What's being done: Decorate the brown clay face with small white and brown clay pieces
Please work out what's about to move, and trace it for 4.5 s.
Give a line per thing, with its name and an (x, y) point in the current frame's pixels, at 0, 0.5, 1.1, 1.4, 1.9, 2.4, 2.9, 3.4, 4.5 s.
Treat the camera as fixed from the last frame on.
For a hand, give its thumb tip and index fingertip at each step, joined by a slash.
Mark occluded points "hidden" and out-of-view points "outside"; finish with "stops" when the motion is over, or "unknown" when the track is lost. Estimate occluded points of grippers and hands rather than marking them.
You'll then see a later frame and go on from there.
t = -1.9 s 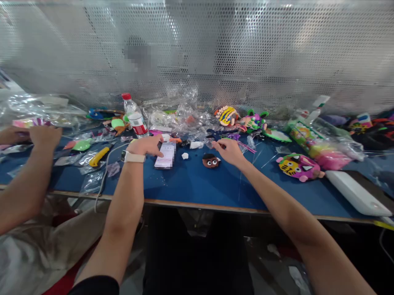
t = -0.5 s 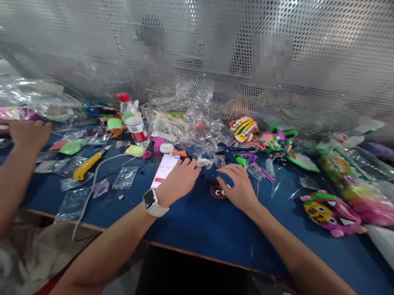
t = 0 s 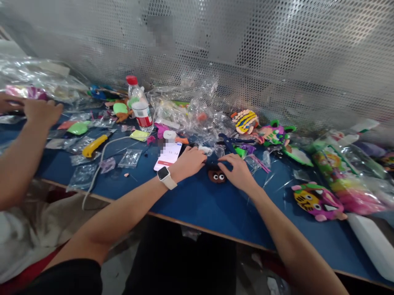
small white clay piece: hidden hidden hidden hidden (232, 153) (237, 150) (224, 156) (221, 160) (228, 155)
left hand: (204, 163)/(202, 165) (200, 165)/(198, 160) (215, 162)/(217, 159) (224, 159)/(220, 161) (214, 153)/(213, 157) (199, 162)/(202, 159) (212, 163)/(213, 161) (220, 160)/(219, 164) (210, 159)/(213, 158)
right hand: (219, 163)/(217, 163) (216, 162)/(214, 163) (218, 162)/(216, 156) (220, 164)/(217, 159) (237, 153)/(233, 153) (236, 151)/(232, 147) (222, 159)/(220, 155) (221, 164)/(218, 163) (226, 157)/(226, 153)

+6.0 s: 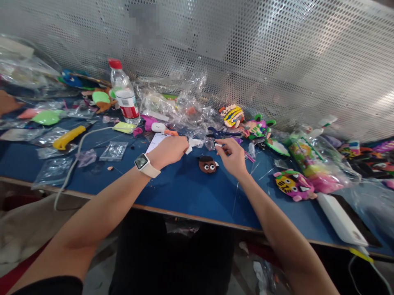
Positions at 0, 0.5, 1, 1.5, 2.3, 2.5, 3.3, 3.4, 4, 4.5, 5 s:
brown clay face: (208, 166) (208, 166) (208, 166) (208, 166) (208, 166) (208, 166) (209, 166) (209, 167) (217, 152) stops
small white clay piece: (218, 145) (215, 146) hidden hidden hidden hidden (202, 145) (202, 144) (205, 148) (208, 141) (205, 144)
left hand: (182, 148)/(183, 153) (197, 158)/(198, 157) (198, 154)/(197, 158) (193, 153)/(190, 157) (209, 153)/(213, 150) (211, 155)/(212, 153) (203, 145)/(205, 145) (203, 144)/(206, 145) (210, 151)/(204, 150) (206, 144)/(210, 143) (208, 145)/(208, 144)
right hand: (217, 146)/(214, 143) (216, 146)/(212, 147) (211, 151)/(207, 152) (211, 151)/(207, 151) (210, 149)/(213, 150) (208, 152)/(210, 153) (205, 156)/(209, 157) (206, 157)/(210, 156) (220, 141)/(217, 140) stops

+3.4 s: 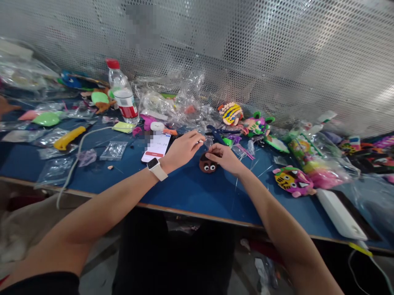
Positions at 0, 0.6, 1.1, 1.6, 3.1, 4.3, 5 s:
brown clay face: (208, 165) (215, 150) (215, 150) (215, 151) (211, 164) stops
left hand: (201, 142)/(204, 143) (208, 149)/(202, 148) (204, 142)/(208, 141) (206, 143)/(206, 142) (202, 145)/(206, 143) (204, 154)/(212, 150) (205, 150)/(205, 148)
right hand: (204, 155)/(208, 154) (218, 139)/(215, 138) (218, 138)/(216, 138) (218, 138)/(215, 138) (200, 145)/(201, 148) (202, 151)/(208, 156) (200, 148)/(202, 153)

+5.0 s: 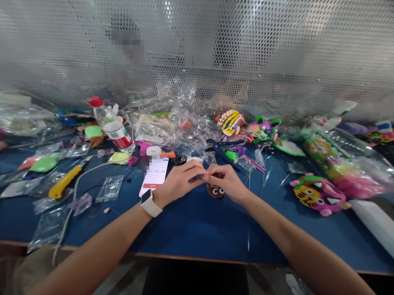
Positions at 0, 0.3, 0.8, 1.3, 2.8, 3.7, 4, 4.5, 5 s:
left hand: (207, 178)/(207, 174) (205, 179)/(205, 175) (206, 179)/(207, 175) (170, 159)/(161, 158) (207, 174)/(210, 169) (209, 176)/(212, 173) (208, 175)/(213, 172) (209, 175)/(210, 170) (209, 173)/(207, 170)
right hand: (201, 178)/(206, 181) (201, 179)/(205, 181) (201, 179)/(207, 182) (205, 170)/(208, 173) (207, 172)/(209, 177) (205, 176)/(207, 179) (205, 177)/(208, 179) (206, 172)/(208, 179) (216, 173)/(217, 175)

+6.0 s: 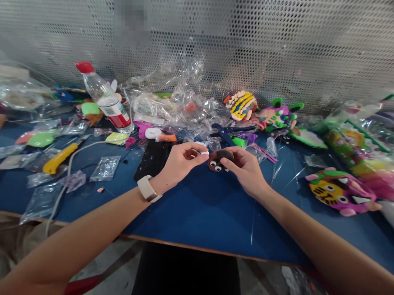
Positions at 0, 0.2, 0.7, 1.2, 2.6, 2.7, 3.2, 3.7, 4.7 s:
small white clay piece: (205, 153) (206, 154) (207, 156) hidden (212, 154) (212, 154) (212, 154) (212, 154) (215, 152)
left hand: (210, 155)/(207, 152) (212, 156)/(208, 154) (212, 158)/(208, 156) (212, 156)/(211, 158) (210, 154)/(210, 155) (211, 155)/(210, 155) (213, 156)/(211, 155) (210, 154)/(210, 154) (189, 161)/(193, 156)
right hand: (221, 157)/(221, 153) (218, 162)/(220, 156) (217, 165)/(219, 159) (217, 165)/(219, 158) (221, 161)/(222, 155) (220, 160)/(222, 155) (220, 161)/(222, 156) (221, 160)/(221, 155) (225, 155)/(226, 148)

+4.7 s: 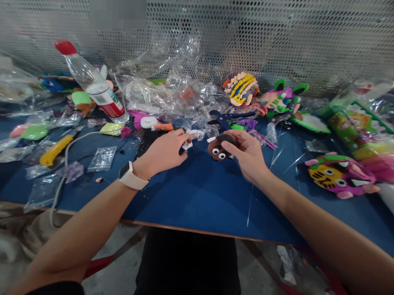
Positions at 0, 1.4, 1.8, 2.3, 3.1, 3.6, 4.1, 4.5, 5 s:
brown clay face: (220, 148) (220, 150) (220, 150) (220, 151) (219, 152) (221, 155) stops
small white clay piece: (211, 139) (210, 141) (210, 142) (209, 143) (209, 143) (210, 146) stops
left hand: (185, 150)/(190, 145) (208, 144)/(207, 145) (209, 145)/(207, 147) (211, 147)/(208, 145) (211, 147)/(206, 146) (213, 150)/(214, 144) (215, 151)/(215, 147) (214, 150)/(216, 146) (214, 151)/(215, 138)

